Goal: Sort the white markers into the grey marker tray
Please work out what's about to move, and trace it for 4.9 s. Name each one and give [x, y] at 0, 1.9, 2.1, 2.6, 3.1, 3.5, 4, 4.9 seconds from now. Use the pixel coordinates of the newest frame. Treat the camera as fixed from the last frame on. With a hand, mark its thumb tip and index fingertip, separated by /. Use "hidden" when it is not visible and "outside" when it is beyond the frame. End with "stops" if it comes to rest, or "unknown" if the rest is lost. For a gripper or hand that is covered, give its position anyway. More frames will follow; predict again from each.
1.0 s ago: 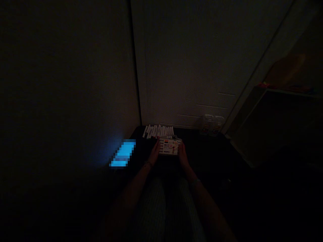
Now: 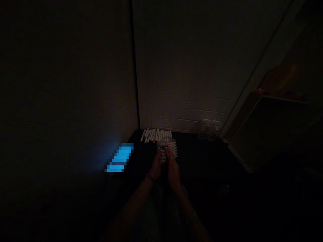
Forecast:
clear plastic case filled with white markers: [168, 150] [195, 143] [197, 143] [195, 137] [191, 136] [191, 133] stops
empty clear plastic case with label: [204, 129] [204, 129] [204, 129] [204, 129] [204, 129] [204, 129] [206, 126] [182, 134]
left hand: [161, 151]/[166, 149] [192, 145]/[188, 135] [194, 145]/[190, 135] [181, 155]/[180, 146] [175, 160]/[176, 154] [175, 160]/[177, 156] [175, 161]/[177, 158] [176, 157]/[168, 146]

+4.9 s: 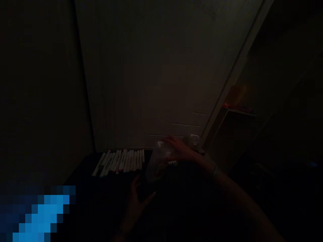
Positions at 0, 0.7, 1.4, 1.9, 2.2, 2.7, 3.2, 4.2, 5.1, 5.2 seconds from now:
empty clear plastic case with label: [158, 161] [140, 176] [147, 181] [145, 182] [146, 183] [147, 189] [148, 188] [150, 189] stops
left hand: [151, 192]/[140, 177] [147, 189]/[140, 179] [149, 199]/[144, 181] [149, 200]/[144, 179] [150, 202]/[146, 182] [149, 198]/[147, 183] [150, 199]/[149, 185] [151, 202]/[150, 189] stops
right hand: [167, 160]/[162, 140] [167, 162]/[168, 155] [167, 166]/[165, 155] [152, 182]/[145, 172] [155, 188]/[146, 181] [149, 178]/[150, 167] [149, 174]/[152, 163] [152, 176]/[154, 165] [153, 175]/[153, 169] [152, 176]/[152, 169]

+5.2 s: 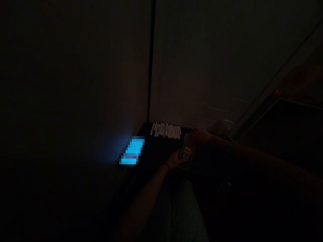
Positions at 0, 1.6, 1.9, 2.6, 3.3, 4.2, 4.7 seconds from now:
empty clear plastic case with label: [187, 151] [189, 151] [189, 148] [195, 129] [193, 124] [191, 128] [191, 128]
left hand: [188, 159]/[187, 152] [189, 164]/[186, 151] [187, 160]/[184, 148] [184, 154]/[177, 139] [182, 150]/[179, 142] [182, 151]/[182, 150] [180, 147]/[180, 149]
right hand: [189, 142]/[189, 137] [198, 134]/[189, 139] [203, 151]/[199, 147] [188, 135]/[201, 131] [187, 130]/[197, 127] [181, 142]/[182, 140] [180, 142]/[179, 144]

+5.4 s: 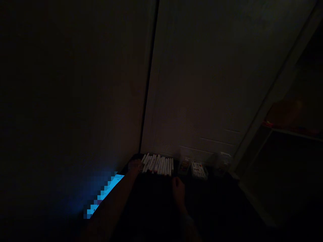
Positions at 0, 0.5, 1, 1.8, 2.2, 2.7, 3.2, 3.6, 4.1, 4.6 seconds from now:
white marker: [143, 159] [147, 156] [150, 153] [172, 183] stops
right hand: [175, 179]/[172, 183] [174, 180]/[172, 183] [174, 180]/[171, 184] [185, 178]/[177, 189] [183, 179]/[176, 183] [182, 180]/[178, 181] [180, 181]/[177, 183] [181, 181]/[177, 183] [181, 181]/[180, 183] [181, 181]/[178, 183]

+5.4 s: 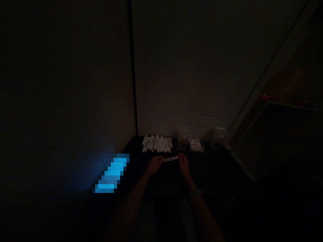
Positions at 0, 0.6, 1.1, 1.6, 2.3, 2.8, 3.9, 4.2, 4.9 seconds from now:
white marker: [171, 159] [170, 159] [170, 159] [171, 159] [173, 157] [180, 154] [170, 157] stops

